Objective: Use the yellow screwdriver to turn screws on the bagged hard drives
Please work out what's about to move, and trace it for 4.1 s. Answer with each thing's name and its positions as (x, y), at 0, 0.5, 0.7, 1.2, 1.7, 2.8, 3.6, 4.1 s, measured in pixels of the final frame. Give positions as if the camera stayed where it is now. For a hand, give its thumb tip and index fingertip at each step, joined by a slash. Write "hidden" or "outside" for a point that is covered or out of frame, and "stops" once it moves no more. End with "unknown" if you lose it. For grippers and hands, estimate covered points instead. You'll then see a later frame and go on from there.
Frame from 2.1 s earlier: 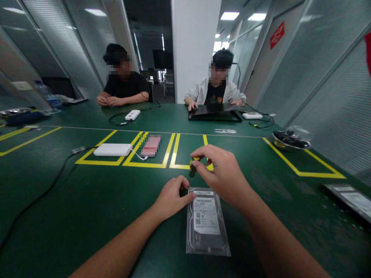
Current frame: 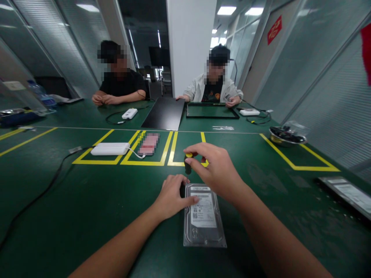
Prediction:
left hand: (198, 199)/(188, 186) (197, 199)/(187, 186) (197, 199)/(186, 186) (194, 194)/(186, 186) stops

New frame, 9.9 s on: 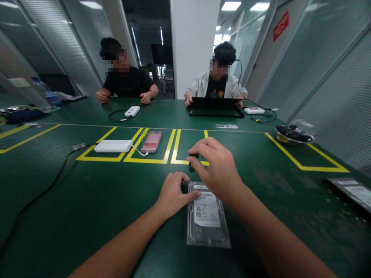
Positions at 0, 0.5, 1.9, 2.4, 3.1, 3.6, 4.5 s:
right hand: (191, 156)/(189, 155) (194, 156)/(188, 153) (192, 157)/(187, 155) (194, 158)/(187, 154) (192, 156)/(189, 154) (194, 157)/(187, 154) (197, 159)/(196, 155)

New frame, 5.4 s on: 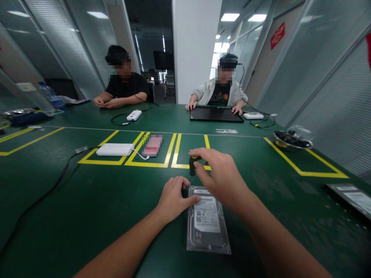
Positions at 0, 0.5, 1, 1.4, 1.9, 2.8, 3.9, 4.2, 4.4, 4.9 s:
yellow and black screwdriver: (192, 168) (192, 168) (191, 167) (193, 167) (192, 167) (191, 167) (191, 167) (191, 168) (191, 168) (199, 158)
right hand: (197, 162)/(189, 155) (196, 162)/(187, 157) (195, 162)/(186, 156) (191, 164)/(189, 161) (192, 165)/(188, 161) (196, 162)/(188, 157) (190, 162)/(187, 159) (190, 162)/(188, 159) (191, 162)/(188, 158) (203, 158)/(199, 140)

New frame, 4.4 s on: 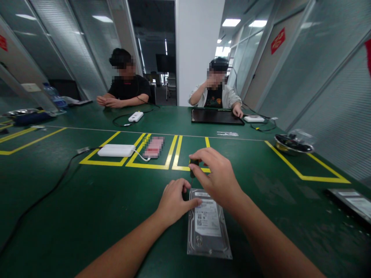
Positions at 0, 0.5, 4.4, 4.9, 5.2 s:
yellow and black screwdriver: (193, 171) (202, 161) (251, 201) stops
left hand: (199, 201)/(189, 190) (198, 201)/(189, 188) (202, 208)/(193, 184) (203, 204)/(196, 180) (209, 209)/(212, 205)
right hand: (193, 165)/(190, 161) (205, 161)/(202, 143) (306, 194)/(306, 194) (217, 195)/(219, 193) (214, 205)/(218, 202)

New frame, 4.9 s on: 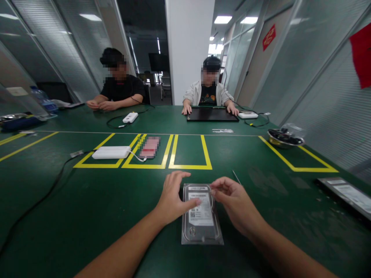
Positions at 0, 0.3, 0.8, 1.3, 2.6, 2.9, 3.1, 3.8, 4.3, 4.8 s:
yellow and black screwdriver: (237, 178) (237, 178) (237, 178) (237, 178) (237, 178) (237, 178) (237, 178) (237, 178) (239, 184) (241, 171)
left hand: (199, 200)/(191, 177) (204, 204)/(208, 200) (203, 205)/(209, 205) (185, 185)/(187, 188) (207, 183)/(210, 184) (208, 184)/(210, 184) (209, 186)/(211, 184) (208, 183)/(208, 180) (221, 215)/(210, 192) (219, 214)/(211, 190)
right hand: (211, 190)/(214, 188) (208, 199)/(213, 197) (209, 202)/(214, 202) (201, 252)/(195, 212) (200, 250)/(194, 211) (200, 251)/(195, 212) (200, 251)/(194, 212) (209, 229)/(207, 212) (246, 196)/(243, 189) (244, 174)/(247, 168)

